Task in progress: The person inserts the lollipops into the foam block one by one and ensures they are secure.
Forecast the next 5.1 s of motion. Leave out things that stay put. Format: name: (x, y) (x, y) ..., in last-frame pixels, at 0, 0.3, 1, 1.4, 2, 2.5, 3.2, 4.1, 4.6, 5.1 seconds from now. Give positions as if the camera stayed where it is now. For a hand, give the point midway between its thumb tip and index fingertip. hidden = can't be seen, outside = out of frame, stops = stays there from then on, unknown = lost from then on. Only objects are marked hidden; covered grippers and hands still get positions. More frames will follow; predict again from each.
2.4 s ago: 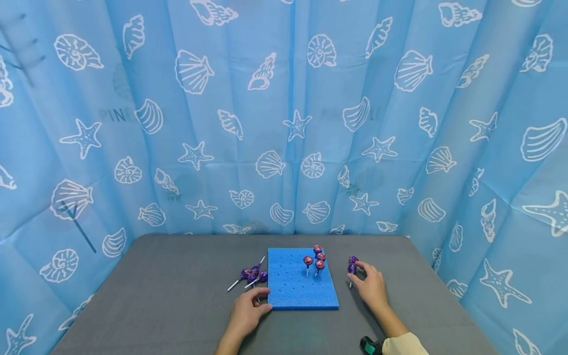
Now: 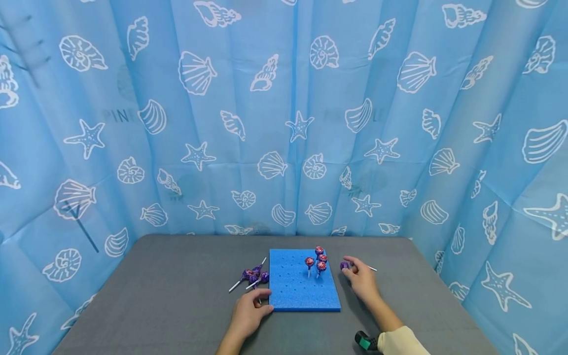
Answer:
purple wrapped lollipop: (345, 266) (340, 264) (333, 259) (330, 259) (331, 255) (334, 258) (329, 262) (323, 267) stops
right hand: (349, 264) (345, 263) (344, 258) (341, 258) (342, 253) (341, 258) (335, 259) (330, 265) stops

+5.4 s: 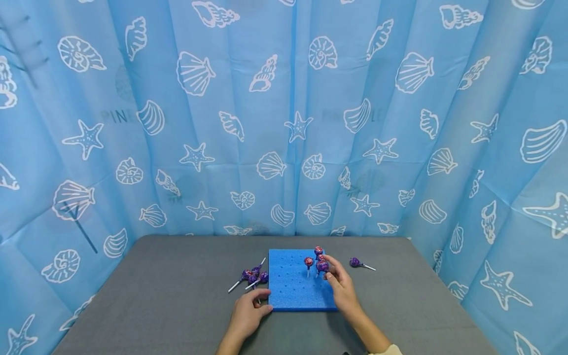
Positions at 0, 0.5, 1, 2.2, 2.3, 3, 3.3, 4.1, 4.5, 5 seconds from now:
right hand: (331, 265) (331, 266) (333, 268) (321, 274) (321, 274) (337, 265) (347, 260) (360, 260) stops

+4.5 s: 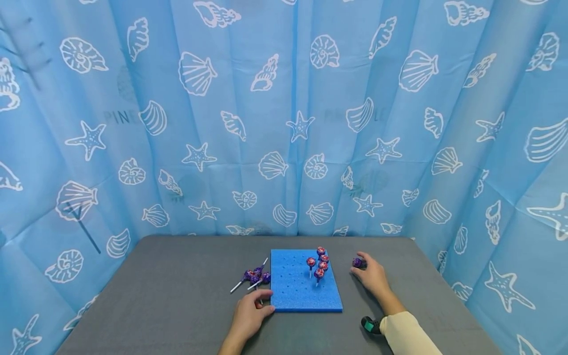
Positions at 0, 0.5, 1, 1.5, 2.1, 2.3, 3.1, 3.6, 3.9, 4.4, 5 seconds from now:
purple wrapped lollipop: (358, 263) (357, 266) (356, 263) (355, 259) (341, 263) (338, 266) (333, 269) (330, 270) (329, 273) stops
right hand: (361, 261) (362, 264) (359, 262) (358, 258) (343, 263) (339, 265) (334, 268) (334, 270) (332, 272) (332, 274) (337, 275)

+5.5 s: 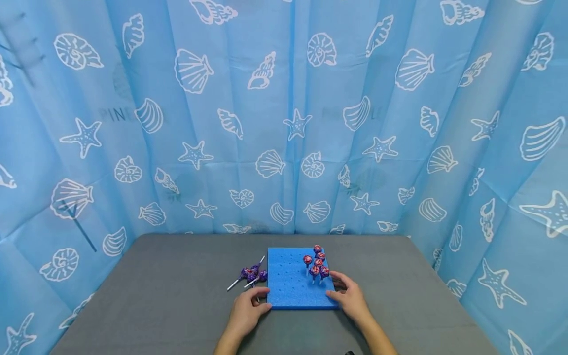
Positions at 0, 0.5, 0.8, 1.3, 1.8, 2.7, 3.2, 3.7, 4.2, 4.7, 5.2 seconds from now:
purple wrapped lollipop: (263, 276) (263, 276) (263, 276) (263, 276) (263, 276) (264, 268) (268, 250) (268, 244) (264, 243) (267, 246) (270, 245)
left hand: (276, 299) (274, 295) (270, 286) (265, 276) (270, 274) (272, 268) (275, 246) (275, 241) (271, 243) (272, 246) (276, 246)

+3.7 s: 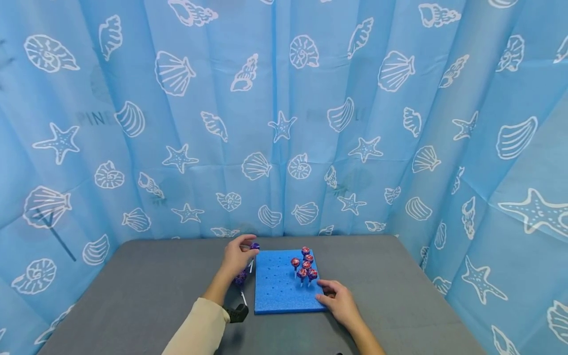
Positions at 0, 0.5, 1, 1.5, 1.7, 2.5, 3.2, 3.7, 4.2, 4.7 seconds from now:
purple wrapped lollipop: (255, 248) (251, 247) (254, 250) (257, 248) (259, 247) (268, 247) stops
left hand: (262, 244) (258, 246) (260, 249) (263, 249) (265, 248) (275, 248) (274, 249) (262, 259) (255, 267) (253, 272)

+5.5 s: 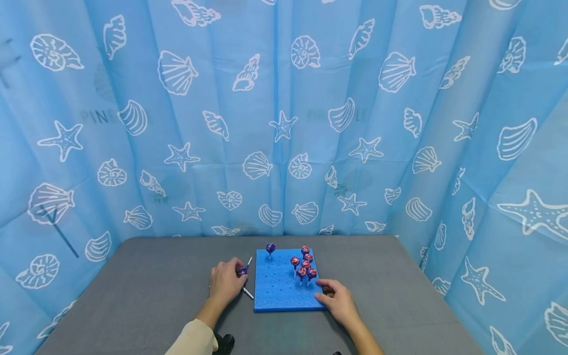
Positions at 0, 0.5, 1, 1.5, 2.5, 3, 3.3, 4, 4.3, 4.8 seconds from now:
purple wrapped lollipop: (243, 271) (245, 269) (247, 264) (253, 263) (263, 261) (266, 256) (267, 255) (270, 254) (274, 252) (276, 250)
left hand: (251, 271) (252, 270) (255, 265) (261, 263) (271, 260) (273, 255) (276, 254) (279, 253) (282, 251) (284, 250)

